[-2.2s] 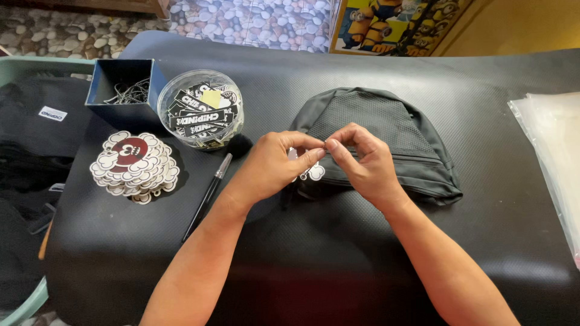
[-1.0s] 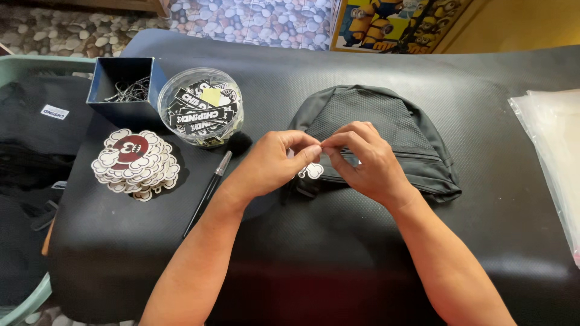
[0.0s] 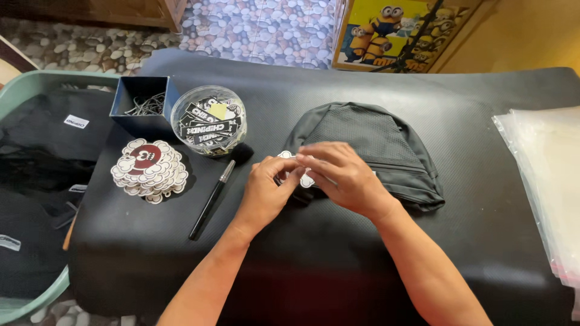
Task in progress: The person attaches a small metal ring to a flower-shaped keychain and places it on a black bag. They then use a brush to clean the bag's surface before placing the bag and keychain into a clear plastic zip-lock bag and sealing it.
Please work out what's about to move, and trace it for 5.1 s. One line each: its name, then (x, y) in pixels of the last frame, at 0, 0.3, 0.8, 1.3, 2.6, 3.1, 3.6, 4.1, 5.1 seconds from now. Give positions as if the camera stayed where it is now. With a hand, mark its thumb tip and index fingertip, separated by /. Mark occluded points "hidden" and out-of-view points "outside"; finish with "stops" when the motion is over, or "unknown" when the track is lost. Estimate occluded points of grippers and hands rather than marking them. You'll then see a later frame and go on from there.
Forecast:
small thin dark ring fastener: (307, 164) (304, 166) (299, 169) (297, 172) hidden hidden hidden hidden hidden
left hand: (305, 170)/(304, 169) (305, 170)/(303, 170) (298, 176)/(295, 173) (293, 177)/(292, 176) (294, 175)/(291, 176) (294, 179)/(290, 177) (293, 180)/(291, 178) (290, 181)/(288, 179) (295, 174)/(292, 178)
right hand: (309, 170)/(302, 162) (309, 170)/(310, 168) (313, 159)/(309, 165) (307, 171)/(308, 176) (295, 184)/(297, 186) (292, 187)/(298, 189) (292, 188)/(296, 188) (291, 187)/(293, 186) (294, 187)/(298, 187)

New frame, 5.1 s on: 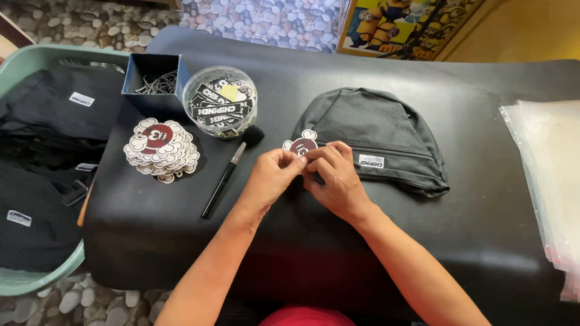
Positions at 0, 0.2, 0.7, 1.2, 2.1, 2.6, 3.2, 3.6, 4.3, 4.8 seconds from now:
right hand: (305, 171)/(310, 171) (307, 168)/(313, 169) (304, 171)/(310, 171) (308, 162)/(310, 161) (310, 159)/(322, 152) (311, 161)/(309, 159) (311, 163)/(308, 159) (308, 164)/(304, 159) (311, 161)/(321, 161) (311, 161)/(324, 162)

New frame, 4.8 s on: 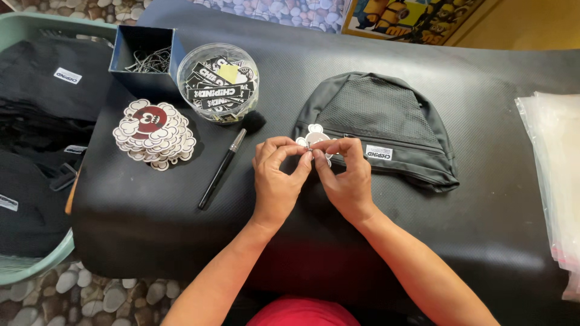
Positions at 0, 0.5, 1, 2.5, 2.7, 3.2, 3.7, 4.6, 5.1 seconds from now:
right hand: (316, 151)/(330, 153) (318, 150)/(331, 152) (318, 150)/(333, 156) (313, 150)/(313, 147) (312, 152)/(314, 148) stops

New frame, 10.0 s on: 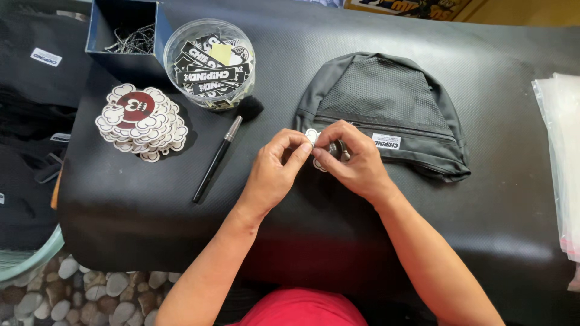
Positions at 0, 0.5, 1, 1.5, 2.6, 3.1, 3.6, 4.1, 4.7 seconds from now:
maroon and white flower-shaped keychain tag: (327, 149) (328, 152) (331, 157) (333, 158) (334, 157) (333, 158) (331, 160) (324, 164) (325, 157)
left hand: (310, 144)/(312, 149) (314, 146)/(315, 148) (318, 143)/(318, 147) (320, 138)/(325, 138) (321, 135)/(324, 138) (324, 146)/(322, 140) (326, 146)/(324, 141) (327, 143)/(324, 139) (322, 142)/(318, 139)
right hand: (313, 149)/(319, 146) (319, 151)/(323, 147) (325, 151)/(326, 146) (329, 150)/(344, 137) (330, 138)/(336, 128) (330, 139)/(344, 133) (329, 142)/(347, 136) stops

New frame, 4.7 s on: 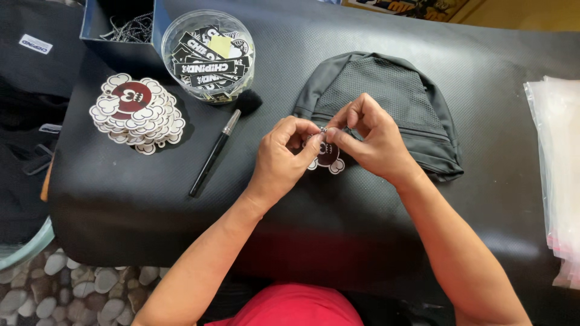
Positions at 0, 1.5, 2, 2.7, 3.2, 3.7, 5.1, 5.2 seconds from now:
maroon and white flower-shaped keychain tag: (324, 152) (323, 157) (323, 156) (323, 148) (322, 149) (326, 144) (325, 120) (327, 121)
small thin dark ring fastener: (324, 130) (323, 129) (326, 130) (317, 127) (313, 129) hidden (311, 145) (311, 145)
left hand: (321, 137)/(317, 134) (324, 136)/(322, 134) (324, 133)/(321, 132) (317, 133)/(314, 129) (310, 134)/(310, 130) (306, 134)/(306, 130) (313, 155)/(309, 140) (312, 156)/(309, 141)
right hand: (328, 134)/(350, 128) (327, 129)/(327, 131) (327, 133)/(325, 130) (338, 134)/(338, 118) (310, 185)/(331, 129) (316, 174)/(328, 127) (340, 142)/(345, 110) (352, 131)/(367, 99)

